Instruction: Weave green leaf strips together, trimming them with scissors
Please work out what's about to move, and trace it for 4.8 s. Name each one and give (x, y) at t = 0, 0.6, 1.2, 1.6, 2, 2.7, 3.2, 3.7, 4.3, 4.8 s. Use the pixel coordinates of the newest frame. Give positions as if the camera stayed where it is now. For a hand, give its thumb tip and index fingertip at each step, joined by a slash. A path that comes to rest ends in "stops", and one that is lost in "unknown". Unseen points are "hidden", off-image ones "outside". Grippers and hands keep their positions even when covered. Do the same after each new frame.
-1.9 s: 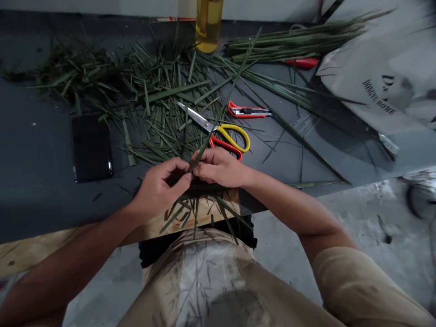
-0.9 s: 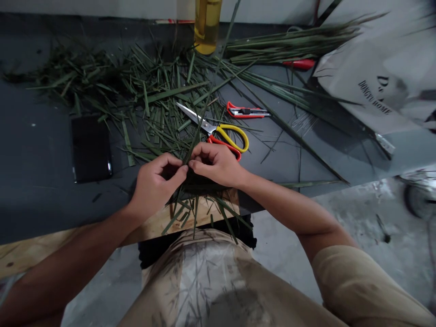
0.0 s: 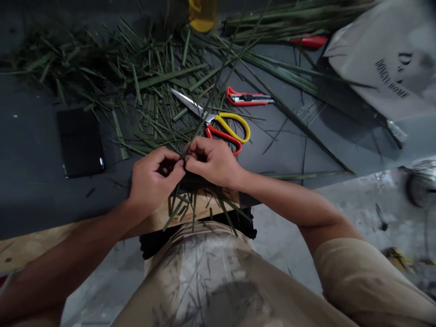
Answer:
woven green leaf strips: (184, 160) (182, 157) (185, 161) (184, 161) (184, 160) (182, 157) (180, 154) (183, 153) (175, 145) (176, 149)
left hand: (180, 164)/(179, 167) (178, 162)/(174, 166) (182, 166)/(179, 170) (182, 164)/(179, 167) (180, 162)/(177, 164) (180, 160)/(179, 156) (178, 155)/(173, 156) (183, 157)/(178, 157) (175, 150)/(172, 145) (182, 154)/(176, 156)
right hand: (186, 162)/(192, 162) (184, 157)/(188, 158) (186, 161)/(195, 166) (183, 160)/(190, 164) (186, 160)/(190, 165) (183, 161)/(188, 168) (178, 160)/(185, 156) (183, 157)/(189, 159) (186, 154)/(191, 152) (171, 151)/(185, 152)

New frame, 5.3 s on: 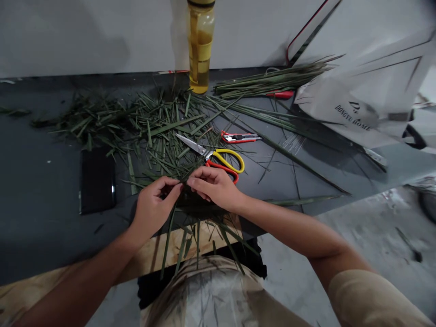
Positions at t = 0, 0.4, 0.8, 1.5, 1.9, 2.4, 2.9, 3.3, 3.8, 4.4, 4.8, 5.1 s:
woven green leaf strips: (183, 183) (176, 182) (171, 182) (170, 184) (177, 184) (167, 179) (156, 176) (155, 174) (183, 188) (186, 183) (176, 178) (172, 175)
scissors with red and yellow handles: (209, 154) (209, 154) (209, 154) (209, 154) (209, 154) (208, 156) (211, 152) (213, 143) (209, 149) stops
left hand: (182, 186)/(181, 188) (178, 181)/(176, 181) (174, 177)/(172, 180) (171, 174)/(169, 175) (184, 182)/(177, 183) (174, 175)/(167, 179) (161, 172)/(158, 175) (158, 171)/(153, 175) (179, 190)/(180, 192) (183, 186)/(184, 183) (172, 178)/(172, 178) (169, 176)/(169, 176)
right hand: (182, 183)/(190, 186) (191, 191)/(194, 195) (190, 228)/(185, 226) (190, 227)/(176, 207) (196, 192)/(197, 158) (216, 161)/(212, 145) (216, 164)/(214, 147) (217, 155)/(217, 141) (205, 164)/(206, 169) (199, 177)/(202, 180) (209, 171)/(210, 177) (218, 172)/(216, 178)

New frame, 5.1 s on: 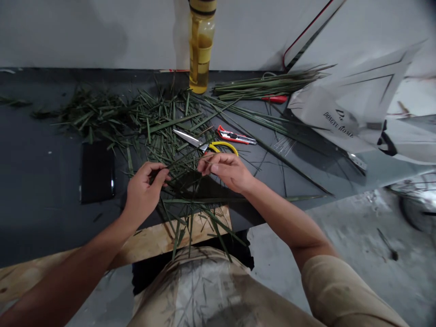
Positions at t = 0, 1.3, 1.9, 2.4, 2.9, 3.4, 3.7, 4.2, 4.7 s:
woven green leaf strips: (170, 170) (157, 184) (172, 191) (192, 179) (187, 189) (187, 190) (187, 190) (186, 189) (181, 186)
left hand: (166, 171)/(167, 170) (157, 161)/(159, 165) (172, 174)/(178, 169) (185, 193)/(182, 159) (194, 203)/(195, 181) (194, 205)/(196, 181) (192, 207)/(197, 177) (191, 200)/(194, 179) (188, 193)/(188, 172)
right hand: (211, 168)/(210, 173) (188, 188)/(183, 181) (179, 205)/(174, 200) (196, 175)/(190, 174) (190, 186)/(182, 186) (194, 183)/(185, 182) (196, 181)/(187, 180) (197, 181)/(189, 181) (215, 181)/(208, 158)

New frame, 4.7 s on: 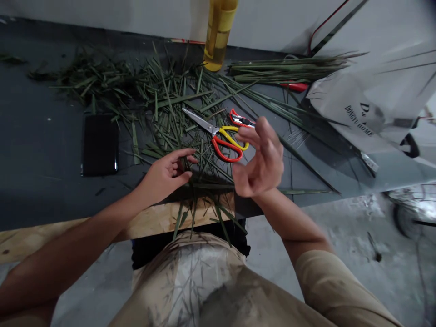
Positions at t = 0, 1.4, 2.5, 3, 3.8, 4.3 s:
woven green leaf strips: (187, 166) (158, 149) (151, 142) stops
scissors with red and yellow handles: (215, 131) (214, 136) (203, 145) stops
left hand: (194, 174)/(195, 152) (175, 152)/(163, 123) (169, 147)/(147, 112) (168, 144)/(147, 114) (172, 148)/(149, 115) (171, 148)/(152, 113)
right hand: (226, 161)/(223, 135) (223, 150)/(214, 126) (216, 152)/(206, 137) stops

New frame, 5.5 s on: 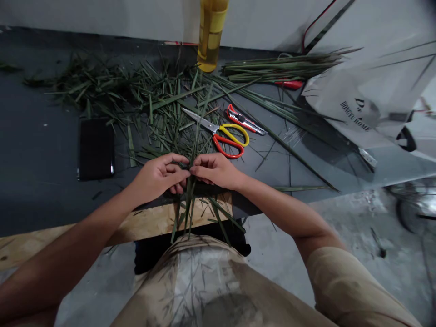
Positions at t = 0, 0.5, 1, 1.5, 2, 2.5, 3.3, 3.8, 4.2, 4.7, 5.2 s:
left hand: (193, 176)/(188, 165) (193, 176)/(181, 174) (193, 174)/(183, 167) (190, 178)/(183, 163) (188, 177)/(183, 166) (188, 178)/(184, 164) (185, 175)/(181, 165) (188, 177)/(184, 162) stops
right hand: (186, 172)/(197, 175) (184, 173)/(190, 171) (187, 165)/(193, 167) (186, 172)/(192, 172) stops

